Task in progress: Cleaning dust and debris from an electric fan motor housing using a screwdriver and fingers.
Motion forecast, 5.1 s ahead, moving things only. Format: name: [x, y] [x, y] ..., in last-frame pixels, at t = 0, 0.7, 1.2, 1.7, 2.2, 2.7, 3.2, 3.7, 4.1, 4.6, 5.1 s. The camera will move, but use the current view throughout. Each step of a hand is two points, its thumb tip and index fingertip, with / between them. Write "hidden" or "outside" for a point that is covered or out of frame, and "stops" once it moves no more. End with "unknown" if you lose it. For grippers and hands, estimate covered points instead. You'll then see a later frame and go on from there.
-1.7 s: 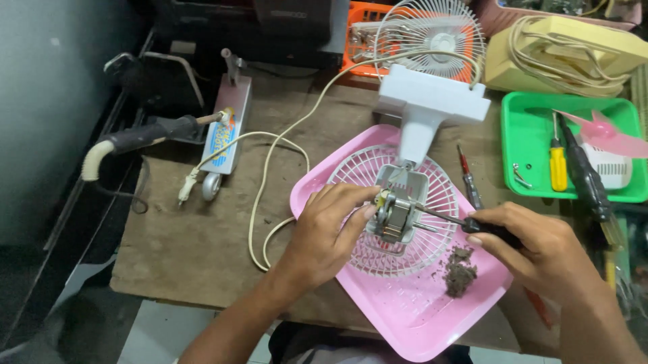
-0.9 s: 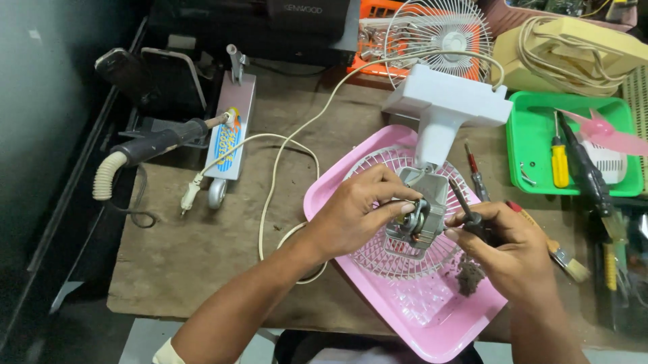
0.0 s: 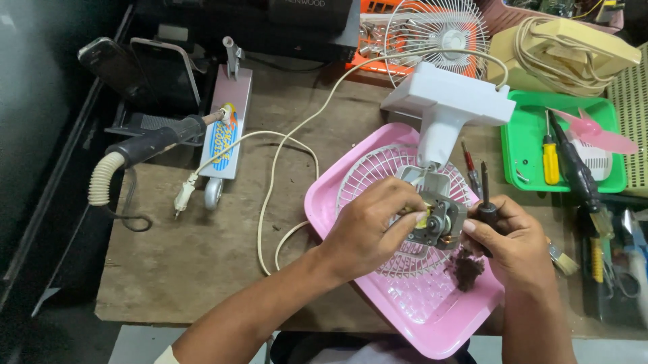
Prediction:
black-handled screwdriver: [486, 208] [481, 213] [507, 213] [552, 222] [559, 215] stops
metal fan motor with yellow coil: [437, 220] [439, 225] [430, 226] [431, 220] [451, 200] [444, 198] [446, 207] [448, 208] [451, 208] [447, 207] [457, 202]
left hand: [420, 214]/[422, 212] [453, 264]/[453, 196] [428, 251]/[449, 196] [433, 250]/[442, 192] [460, 232]/[457, 171] [459, 237]/[451, 169] [457, 242]/[459, 178] [457, 242]/[460, 177] [459, 243]/[461, 177] [467, 247]/[463, 181] [493, 235]/[464, 176]
right hand: [466, 225]/[474, 216] [457, 224]/[466, 216] [487, 224]/[488, 215] [543, 229]/[547, 215] [557, 223]/[554, 208] [491, 192]/[488, 217] [481, 207]/[472, 215] [486, 207]/[473, 213] [485, 212]/[481, 210] [476, 209]/[472, 201] [474, 195]/[468, 190]

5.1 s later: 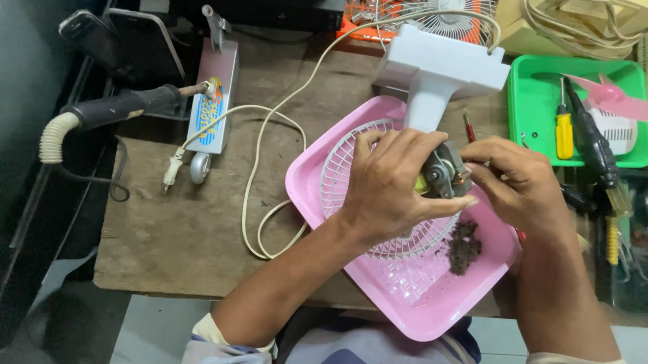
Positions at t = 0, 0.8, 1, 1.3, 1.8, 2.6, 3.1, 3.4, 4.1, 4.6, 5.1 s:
metal fan motor with yellow coil: [441, 172] [440, 178] [439, 178] [436, 177] [420, 179] [412, 183] [412, 182] [416, 188] stops
left hand: [474, 204]/[446, 141] [464, 212]/[446, 147] [458, 215]/[445, 145] [452, 215]/[445, 143] [426, 222]/[435, 147] [434, 217]/[430, 154] [434, 213]/[431, 153] [440, 213]/[437, 158] stops
right hand: [463, 165]/[457, 161] [471, 172]/[471, 178] [471, 177]/[468, 168] [469, 180]/[471, 169] [467, 185]/[451, 195] [445, 191]/[446, 206] [450, 187]/[449, 204] [449, 190]/[449, 207] [449, 190]/[450, 206] [452, 193]/[447, 204] [458, 188]/[454, 206]

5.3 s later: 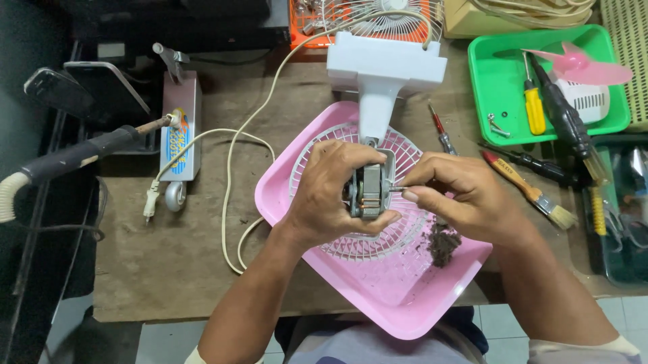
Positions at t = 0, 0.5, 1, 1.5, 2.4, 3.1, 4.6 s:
metal fan motor with yellow coil: [370, 190] [370, 190] [372, 190] [371, 190] [369, 188] [375, 191] [317, 157]
left hand: [396, 215]/[381, 160] [398, 217]/[381, 161] [399, 218]/[380, 160] [397, 217]/[381, 161] [395, 239]/[382, 158] unknown
right hand: [406, 195]/[403, 190] [405, 193]/[403, 194] [405, 191]/[400, 189] [402, 196]/[406, 187] [399, 185]/[404, 191] [404, 184]/[404, 192] [404, 176]/[398, 169]

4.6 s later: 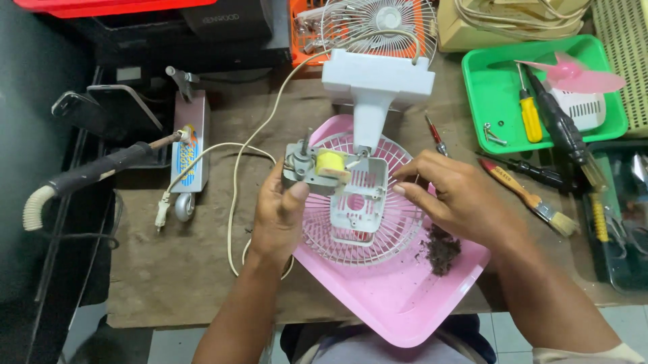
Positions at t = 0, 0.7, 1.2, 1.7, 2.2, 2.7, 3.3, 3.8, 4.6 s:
metal fan motor with yellow coil: [315, 167] [310, 166] [312, 165] [330, 169] [362, 208] [365, 204] [370, 202] [366, 207] [366, 208]
left hand: [310, 184]/[317, 153] [297, 169]/[316, 152] [303, 171]/[318, 151] [334, 191]/[320, 153] [359, 232]/[361, 180] [360, 230]/[365, 181] [379, 232]/[363, 177] [377, 253]/[334, 178] [368, 247]/[334, 182]
right hand: [398, 183]/[393, 177] [359, 170]/[354, 168] [356, 163]/[353, 165] [393, 165]/[384, 162] [420, 207]/[415, 196] [411, 227]/[410, 195] [405, 208]/[398, 197] [403, 213]/[398, 205] [408, 213]/[404, 208]

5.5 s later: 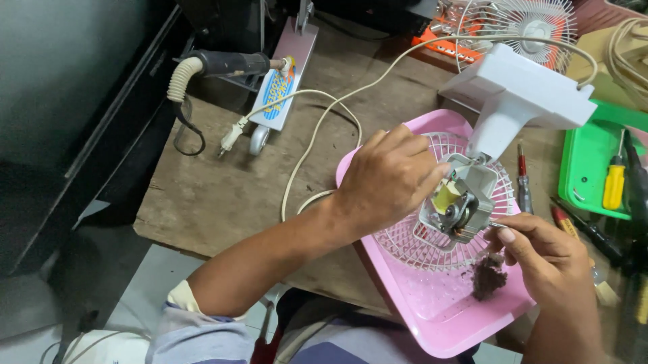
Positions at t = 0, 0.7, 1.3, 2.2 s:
left hand: [450, 167]/[422, 178] [462, 249]/[482, 189] [462, 238]/[488, 177] [457, 238]/[484, 172]
right hand: [504, 232]/[493, 225] [503, 227]/[491, 230] [508, 219]/[492, 225] [510, 212]/[499, 219]

